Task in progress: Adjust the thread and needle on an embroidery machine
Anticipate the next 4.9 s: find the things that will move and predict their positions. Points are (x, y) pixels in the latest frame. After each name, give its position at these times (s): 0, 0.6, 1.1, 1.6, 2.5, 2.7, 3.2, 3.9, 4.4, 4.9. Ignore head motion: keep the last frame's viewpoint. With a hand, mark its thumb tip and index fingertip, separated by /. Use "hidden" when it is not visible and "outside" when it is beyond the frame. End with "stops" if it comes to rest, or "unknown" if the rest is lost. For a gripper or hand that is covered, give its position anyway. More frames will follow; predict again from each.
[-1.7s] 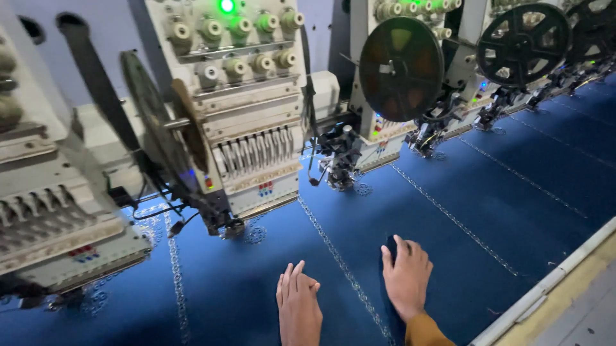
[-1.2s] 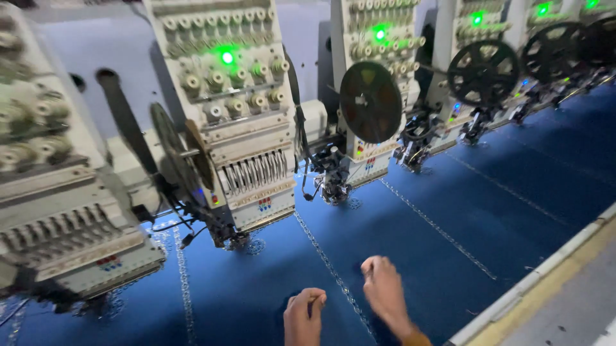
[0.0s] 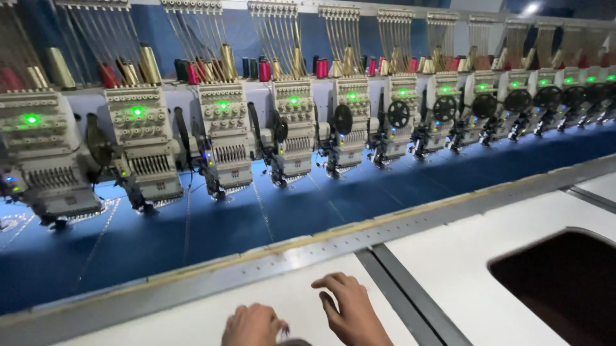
left hand: (282, 322)/(277, 327) outside outside outside outside outside (573, 165)/(565, 168) (403, 163)/(403, 166) (366, 173)/(368, 175) (364, 171)/(364, 174)
right hand: (323, 295)/(312, 289) outside outside outside outside (610, 172)/(594, 169) (570, 166)/(558, 166) (418, 156)/(416, 159) (372, 167)/(366, 167) (369, 171)/(362, 169)

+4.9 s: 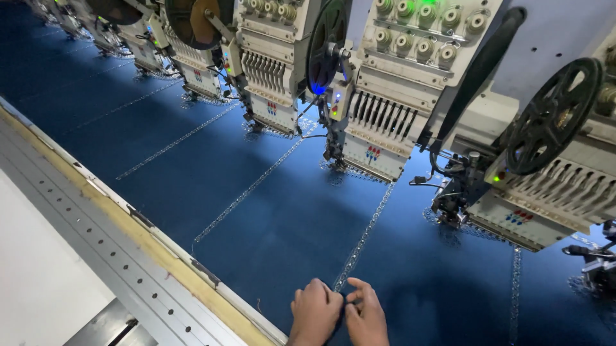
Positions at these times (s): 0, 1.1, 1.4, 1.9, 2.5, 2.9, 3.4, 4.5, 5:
left hand: (330, 294)/(326, 300) (325, 298)/(329, 304) (315, 258)/(319, 263) (289, 172)/(292, 173) (385, 184)/(375, 201) (368, 189)/(374, 197) (375, 224)/(377, 231) (441, 244)/(441, 244) (439, 227)/(440, 227)
right hand: (354, 308)/(349, 280) (348, 279)/(340, 280) (353, 239)/(350, 237) (369, 179)/(370, 178) (380, 189)/(375, 198) (423, 233)/(419, 233) (403, 265)/(427, 258) (458, 265)/(482, 258) (453, 221)/(459, 219)

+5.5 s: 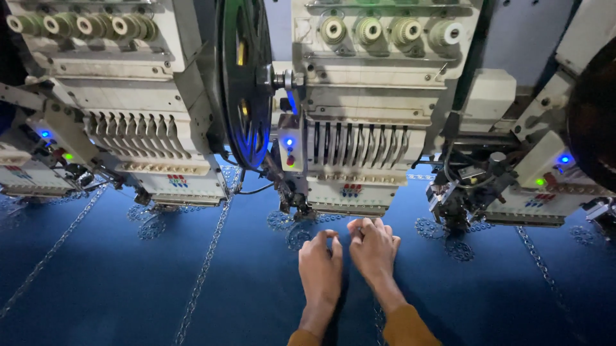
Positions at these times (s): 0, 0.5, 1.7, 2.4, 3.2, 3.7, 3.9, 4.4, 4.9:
thin pale thread strand: hidden (343, 236) (352, 243) (337, 284) (323, 314) (313, 335) (315, 345) outside outside
left hand: (334, 239)/(336, 235) (336, 240)/(337, 240) (327, 260)/(331, 258) (325, 274)/(342, 280) (327, 309)/(311, 344) (273, 285)/(276, 319) (243, 281)/(247, 319) (303, 341)/outside outside
right hand: (359, 232)/(350, 230) (351, 238)/(343, 236) (359, 244)/(351, 245) (340, 302)/(336, 304) (341, 296)/(294, 302) (314, 329)/outside (318, 336)/outside (322, 345)/outside outside

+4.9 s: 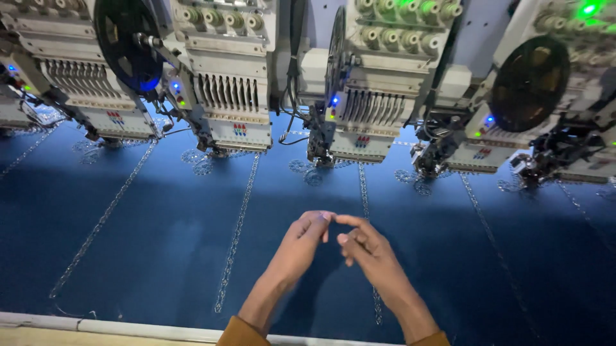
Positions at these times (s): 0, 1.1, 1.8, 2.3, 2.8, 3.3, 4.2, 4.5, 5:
thin pale thread strand: (335, 221) outside hidden hidden hidden hidden hidden outside outside
left hand: (325, 214)/(322, 241) outside unknown
right hand: (340, 236)/(332, 221) outside unknown

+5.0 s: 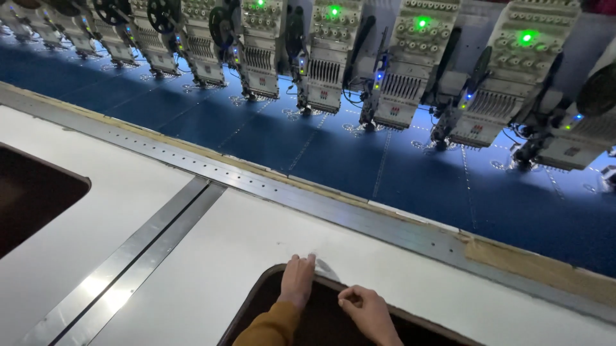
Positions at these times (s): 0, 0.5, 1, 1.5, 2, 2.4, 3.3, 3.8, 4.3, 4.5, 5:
thin pale thread strand: (340, 299) (329, 232) (321, 181) (320, 172) (335, 173) (332, 172) hidden hidden hidden hidden hidden
small tangled thread scrap: (310, 257) (332, 246) (311, 174) (306, 169) hidden hidden hidden hidden hidden hidden hidden
left hand: (302, 273)/(311, 261) (334, 248)/(333, 248) (311, 172)/(308, 177) (306, 173)/(307, 167) (307, 186)/(318, 176) (336, 183)/(311, 167) (279, 197)/(276, 198) (276, 179)/(278, 182) (266, 173)/(269, 176) (267, 174)/(270, 177) (272, 181)/(274, 185)
right hand: (341, 301)/(340, 302) (334, 261)/(351, 233) (330, 188)/(328, 193) (325, 170)/(324, 175) (345, 168)/(347, 168) (349, 166)/(345, 168) (297, 185)/(291, 180) (297, 188)/(290, 182) (277, 190)/(275, 191) (282, 187)/(280, 190) (284, 189)/(285, 191)

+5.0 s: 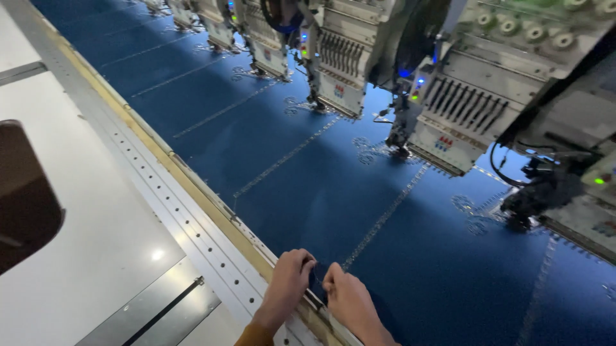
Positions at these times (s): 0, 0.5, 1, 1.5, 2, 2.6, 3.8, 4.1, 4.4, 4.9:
short silver thread tail: (321, 273) (338, 278) (355, 283) (371, 288) hidden hidden hidden hidden hidden hidden
left hand: (314, 260)/(317, 265) (413, 334)/(385, 293) (383, 274)/(340, 241) (424, 320)/(424, 298) (425, 274)/(390, 232) outside/(471, 324) outside outside outside outside
right hand: (329, 285)/(329, 290) (386, 290)/(383, 281) (391, 293)/(388, 276) (449, 282)/(446, 264) (434, 307)/(423, 291) outside outside outside outside outside

